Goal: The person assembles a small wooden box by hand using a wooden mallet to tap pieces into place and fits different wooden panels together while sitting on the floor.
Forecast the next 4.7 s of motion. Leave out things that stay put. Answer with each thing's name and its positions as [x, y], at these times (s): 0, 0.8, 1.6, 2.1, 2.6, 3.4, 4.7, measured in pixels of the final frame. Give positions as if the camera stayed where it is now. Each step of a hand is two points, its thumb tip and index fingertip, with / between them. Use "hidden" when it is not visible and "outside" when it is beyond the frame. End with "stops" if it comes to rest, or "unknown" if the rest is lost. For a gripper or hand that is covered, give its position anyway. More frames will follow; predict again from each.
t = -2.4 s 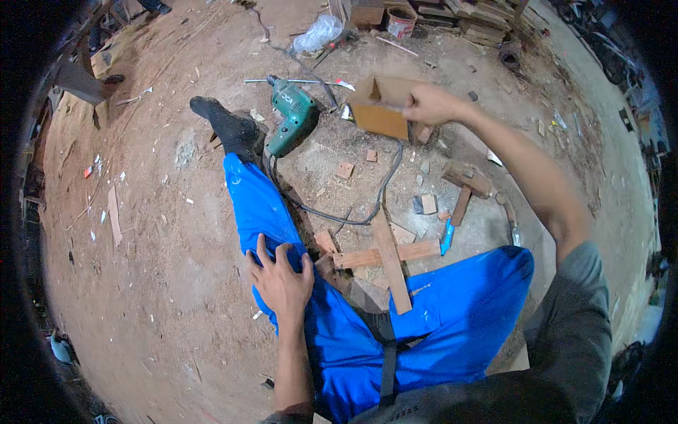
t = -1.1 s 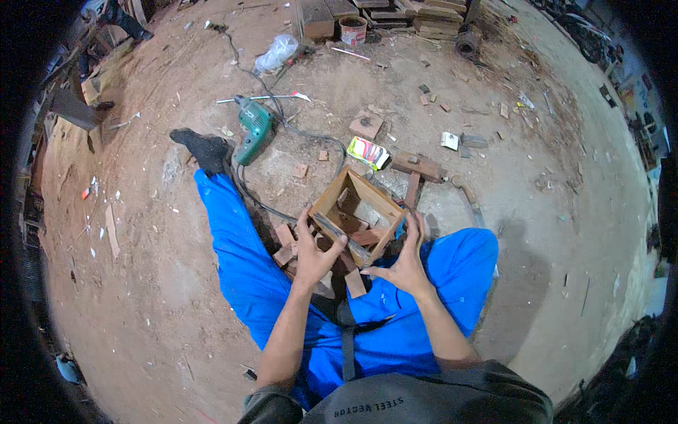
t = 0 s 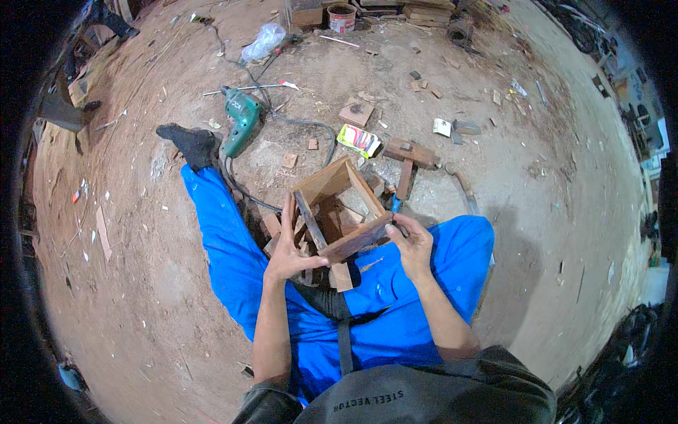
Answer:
small open wooden box: [341, 210] [331, 208] [335, 204] [346, 210] [345, 218] [341, 225] [322, 215]
left hand: [333, 265]/[292, 194] [293, 221]/[290, 205] [290, 216]/[297, 199] [326, 239]/[311, 202] [333, 239]/[305, 197] [324, 246]/[299, 196] [313, 240]/[296, 204]
right hand: [389, 231]/[396, 216] [364, 251]/[374, 232] [372, 244]/[374, 234] [374, 232]/[385, 217] [373, 246]/[388, 212] [374, 248]/[380, 217] [395, 183]/[412, 187]

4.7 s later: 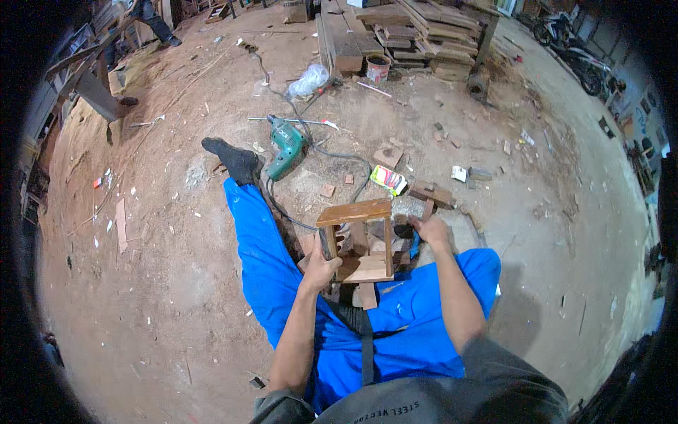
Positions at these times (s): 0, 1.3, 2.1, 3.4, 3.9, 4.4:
small open wooden box: [356, 240] [349, 215] [347, 215] [341, 214] [346, 207] [337, 210]
wooden mallet: [430, 199] [602, 168] [388, 184] [575, 153] [422, 265] [409, 216]
left hand: [345, 261]/[334, 228] [332, 239]/[309, 211] [328, 239]/[307, 211] [325, 234]/[306, 215] [336, 216]/[315, 197] [325, 231]/[306, 206]
right hand: [419, 220]/[433, 226] [510, 171]/[498, 174] [433, 209]/[432, 219] [508, 187]/[487, 187] [427, 287]/[425, 296] [422, 241]/[418, 253]

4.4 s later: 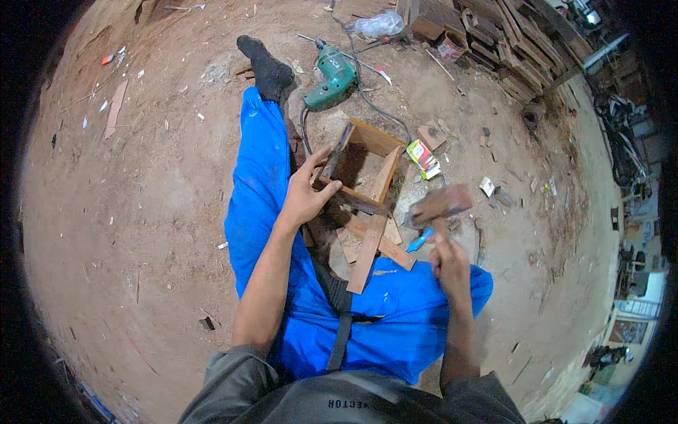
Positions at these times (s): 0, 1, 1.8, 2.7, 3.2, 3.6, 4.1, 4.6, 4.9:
small open wooden box: [361, 166] [376, 167] [351, 159] [337, 169] [331, 167] [320, 172] [316, 168] [323, 174] [329, 174]
wooden mallet: [440, 209] [542, 291] [413, 257] [405, 258] [399, 259] stops
left hand: [338, 184]/[328, 148] [353, 201]/[354, 189] [308, 155]/[327, 155] [286, 158]/[304, 152] [282, 159]/[297, 153] [275, 165]/[292, 160] [271, 166]/[287, 160] [288, 180]/[299, 174] [288, 172]/[304, 161]
right hand: [439, 238]/[427, 248] [533, 297]/[525, 291] [407, 280]/[398, 283] [395, 283]/[392, 290] [390, 285]/[388, 290] [388, 289]/[388, 291] [383, 289]/[383, 293] [381, 281]/[383, 287] [384, 279]/[383, 287]

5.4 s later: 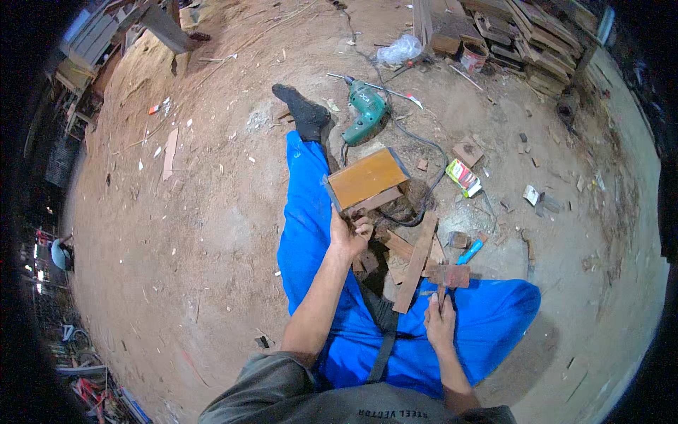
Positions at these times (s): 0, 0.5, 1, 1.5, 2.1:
wooden mallet: [447, 279] [450, 278] [634, 166] [408, 172] [397, 175]
left hand: [345, 201]/[354, 207] [330, 223]/[346, 232] [330, 230]/[320, 222] [328, 231]/[319, 222] [330, 228]/[325, 220]
right hand: [436, 295]/[432, 303] [436, 295]/[432, 300] [620, 226]/[576, 223] [403, 202]/[410, 210] [401, 206]/[399, 207]

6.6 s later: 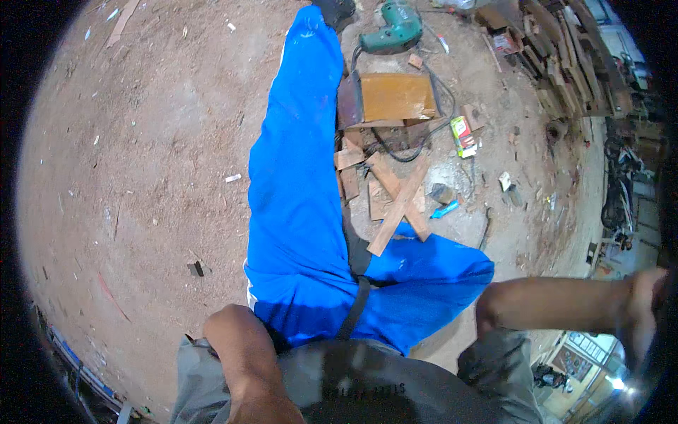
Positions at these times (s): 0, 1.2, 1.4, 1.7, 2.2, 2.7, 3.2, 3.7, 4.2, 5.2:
small open wooden box: [389, 101] [389, 101] [388, 65] [383, 71] [409, 101] [409, 103] [406, 103] [408, 110] [410, 116] [403, 107]
wooden mallet: hidden [444, 218] [434, 229] [423, 226] [453, 197] [654, 235] [611, 40] [441, 70] [428, 83] [440, 213]

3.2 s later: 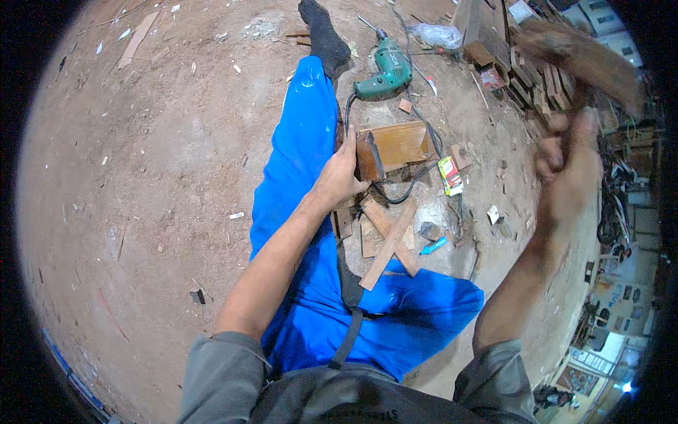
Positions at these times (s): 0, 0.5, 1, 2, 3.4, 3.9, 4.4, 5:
small open wooden box: [396, 149] [398, 156] [400, 162] [394, 153] [410, 162] [412, 171] [420, 201] [406, 247]
wooden mallet: [581, 72] [426, 120] [416, 131] [429, 250] [443, 258] stops
left hand: [370, 181]/[351, 124] [371, 185]/[351, 124] [373, 187]/[357, 125] [368, 186]/[366, 139] [367, 188]/[373, 139] [369, 190]/[375, 146] [364, 207]/[394, 182] [385, 291]/[391, 279]
right hand: [580, 113]/[542, 128] [436, 150]/[429, 172] [429, 152]/[421, 172] [426, 281]/[433, 281] [445, 171]/[427, 163] [443, 190]/[431, 186] [452, 218]/[429, 215] [435, 266]/[428, 260]

